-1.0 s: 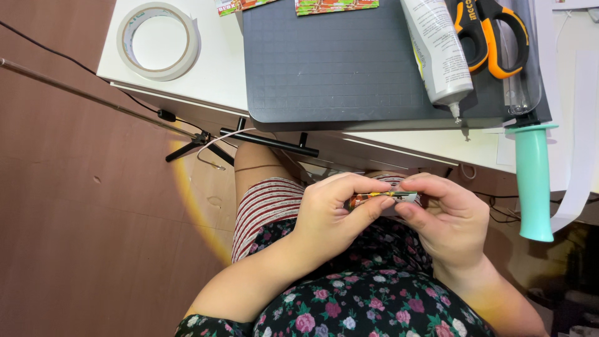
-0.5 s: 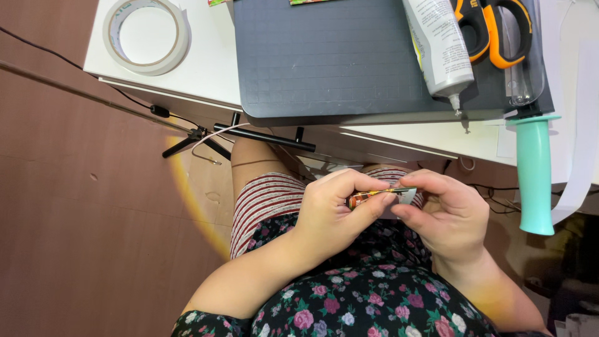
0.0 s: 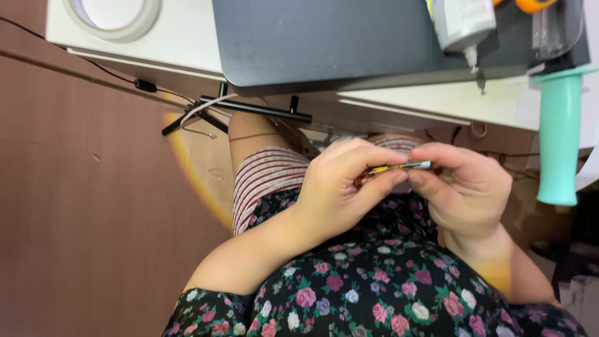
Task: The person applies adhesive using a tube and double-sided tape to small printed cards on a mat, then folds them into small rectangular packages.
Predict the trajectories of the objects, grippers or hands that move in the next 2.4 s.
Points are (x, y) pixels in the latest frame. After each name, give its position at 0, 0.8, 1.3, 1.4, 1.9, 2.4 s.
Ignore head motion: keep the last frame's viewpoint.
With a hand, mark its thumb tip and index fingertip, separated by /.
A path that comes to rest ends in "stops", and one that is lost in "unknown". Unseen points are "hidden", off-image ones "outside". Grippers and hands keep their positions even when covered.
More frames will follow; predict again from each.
small folded printed card package: (393, 169) (409, 180) (403, 180) (402, 181) (399, 175) (399, 174)
left hand: (402, 176)/(401, 160) (416, 183)/(415, 173) (414, 183)/(411, 175) (415, 184)/(413, 176) (407, 187)/(402, 159) (403, 182)/(404, 167)
right hand: (411, 171)/(419, 152) (430, 177)/(426, 166) (429, 177)/(423, 170) (431, 178)/(424, 172) (437, 170)/(431, 167) (415, 175)/(416, 166)

